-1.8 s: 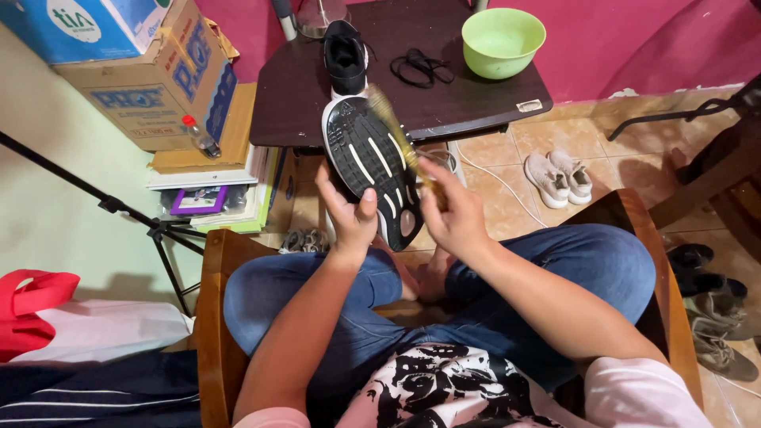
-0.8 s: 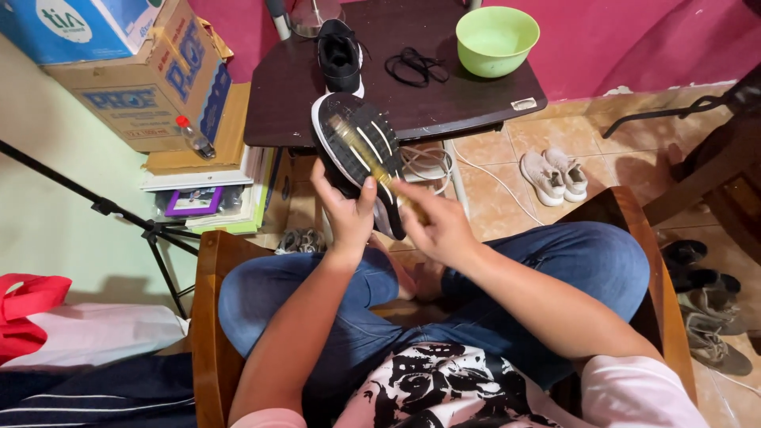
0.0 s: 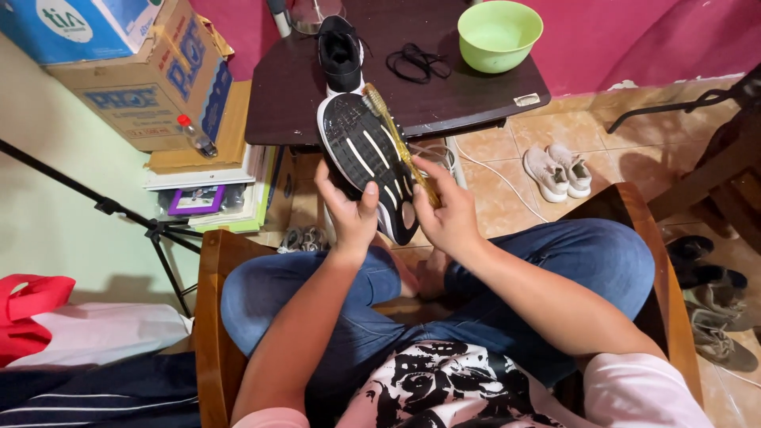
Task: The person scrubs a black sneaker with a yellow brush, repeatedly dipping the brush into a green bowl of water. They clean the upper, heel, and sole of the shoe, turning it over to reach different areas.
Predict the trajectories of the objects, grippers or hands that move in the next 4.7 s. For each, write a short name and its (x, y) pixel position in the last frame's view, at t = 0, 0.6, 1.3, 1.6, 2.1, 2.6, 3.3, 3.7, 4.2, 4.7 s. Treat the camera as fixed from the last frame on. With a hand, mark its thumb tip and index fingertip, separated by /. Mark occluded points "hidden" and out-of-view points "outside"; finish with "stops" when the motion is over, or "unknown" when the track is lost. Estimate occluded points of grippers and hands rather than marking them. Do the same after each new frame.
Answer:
black sneaker with white-striped sole: (370, 163) (373, 164) (364, 157) (359, 157) (356, 156) (366, 161) (357, 157) stops
yellow toothbrush: (400, 144) (388, 147) (374, 162) (377, 160) (376, 163) (398, 146) (377, 161) (397, 147) (399, 142) (390, 146)
left hand: (379, 181)/(334, 154) (383, 182)/(338, 153) (373, 180)/(326, 155) (372, 177)/(322, 155) (370, 177)/(318, 158) (377, 182)/(328, 154) (366, 180)/(316, 156) (366, 182)/(318, 158) (359, 181)/(312, 155) (352, 179)/(305, 153)
right hand: (417, 193)/(412, 164) (410, 195)/(400, 169) (407, 205)/(396, 183) (412, 203)/(401, 182) (411, 203)/(397, 184) (420, 192)/(411, 169) (409, 200)/(402, 177) (416, 193)/(410, 166) stops

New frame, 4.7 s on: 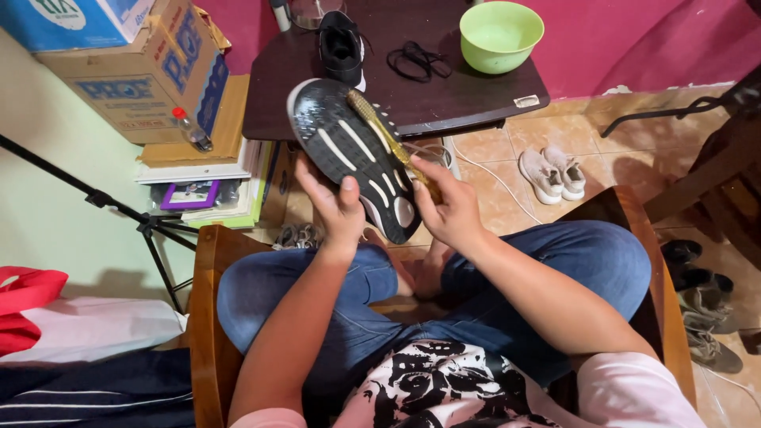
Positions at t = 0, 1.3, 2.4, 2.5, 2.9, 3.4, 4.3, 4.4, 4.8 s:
black sneaker with white-striped sole: (358, 156) (357, 156) (372, 156) (368, 157) (362, 153) (359, 151) (376, 158) (379, 161) (367, 155)
yellow toothbrush: (392, 143) (400, 140) (392, 152) (375, 172) (390, 149) (390, 152) (380, 162) (387, 156) (379, 154)
left hand: (353, 175)/(305, 148) (357, 181)/(306, 147) (370, 180)/(327, 144) (369, 180)/(327, 145) (363, 175)/(318, 144) (359, 172)/(314, 144) (377, 176)/(333, 142) (379, 176)/(337, 142) (358, 167)/(323, 131)
right hand: (418, 187)/(413, 163) (416, 191)/(414, 165) (411, 196)/(406, 172) (403, 205)/(397, 184) (411, 198)/(405, 177) (414, 195)/(406, 176) (407, 198)/(400, 177) (413, 195)/(407, 174) (410, 190)/(401, 171)

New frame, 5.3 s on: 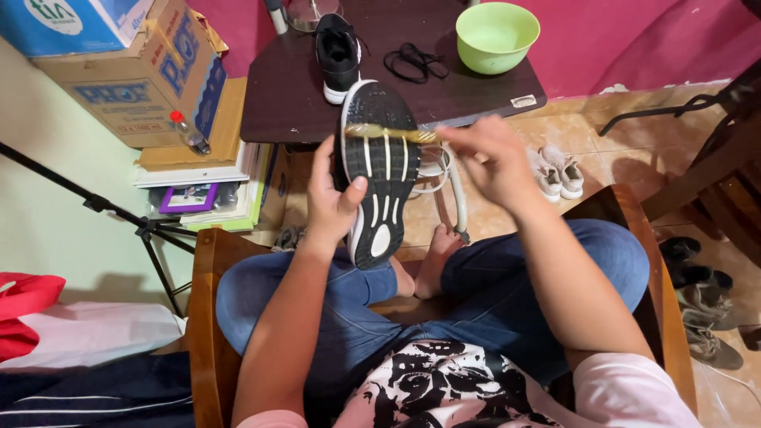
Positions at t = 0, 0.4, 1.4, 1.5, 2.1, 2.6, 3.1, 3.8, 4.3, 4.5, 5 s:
black sneaker with white-striped sole: (378, 170) (388, 176) (377, 170) (385, 175) (373, 171) (374, 170) (367, 167) (367, 170) (364, 162) (345, 159) (362, 167)
yellow toothbrush: (407, 134) (417, 136) (422, 133) (403, 143) (410, 140) (405, 142) (432, 124) (415, 139) (411, 132) (401, 143) (411, 133)
left hand: (368, 179)/(341, 137) (382, 184)/(352, 140) (368, 177)/(341, 138) (375, 181)/(345, 142) (358, 172)/(334, 136) (360, 172)/(333, 136) (349, 171)/(325, 134) (350, 174)/(324, 137) (346, 173)/(315, 136) (333, 169)/(298, 136) (342, 172)/(314, 136)
right hand: (451, 144)/(437, 135) (463, 140)/(449, 132) (464, 144)/(451, 132) (449, 151)/(435, 139) (455, 148)/(443, 138) (449, 153)/(431, 140) (472, 140)/(458, 125) (462, 148)/(448, 133) (454, 148)/(443, 134) (442, 159)/(431, 144) (453, 146)/(442, 133)

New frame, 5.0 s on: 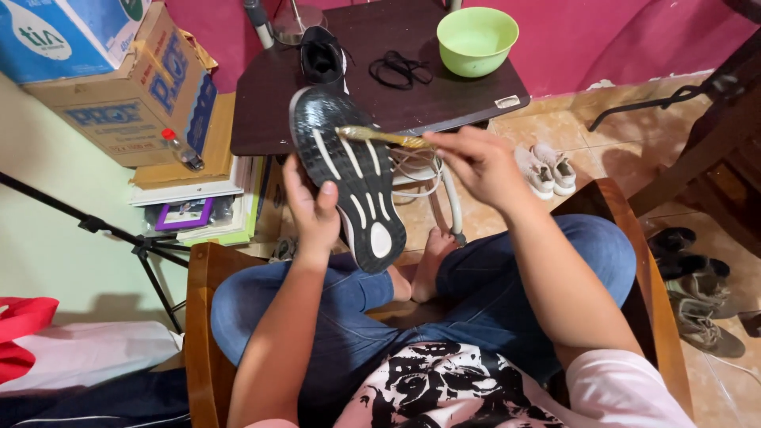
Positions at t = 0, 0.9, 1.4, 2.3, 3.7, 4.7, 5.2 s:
yellow toothbrush: (396, 139) (393, 153) (430, 130) (416, 135) (426, 134) (429, 128) (439, 124)
left hand: (330, 181)/(301, 147) (328, 182)/(300, 146) (322, 184)/(295, 144) (332, 185)/(305, 145) (314, 185)/(291, 144) (322, 194)/(294, 149) (317, 192)/(292, 148)
right hand: (437, 150)/(425, 138) (431, 157)/(419, 147) (464, 131)/(455, 120) (454, 138)/(445, 125) (452, 138)/(444, 129) (460, 130)/(450, 121) (473, 124)/(464, 116)

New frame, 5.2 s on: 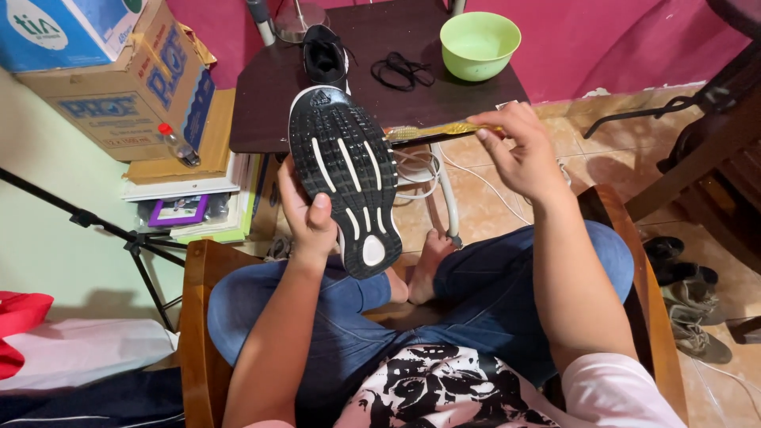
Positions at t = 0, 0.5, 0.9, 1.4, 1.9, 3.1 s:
yellow toothbrush: (444, 130) (430, 137) (442, 123) (434, 137) (423, 146) (401, 154)
right hand: (478, 131)/(469, 122) (463, 138)/(453, 133) (478, 130)/(469, 123) (468, 141)/(458, 132) (462, 145)/(455, 138) (442, 155)/(432, 146)

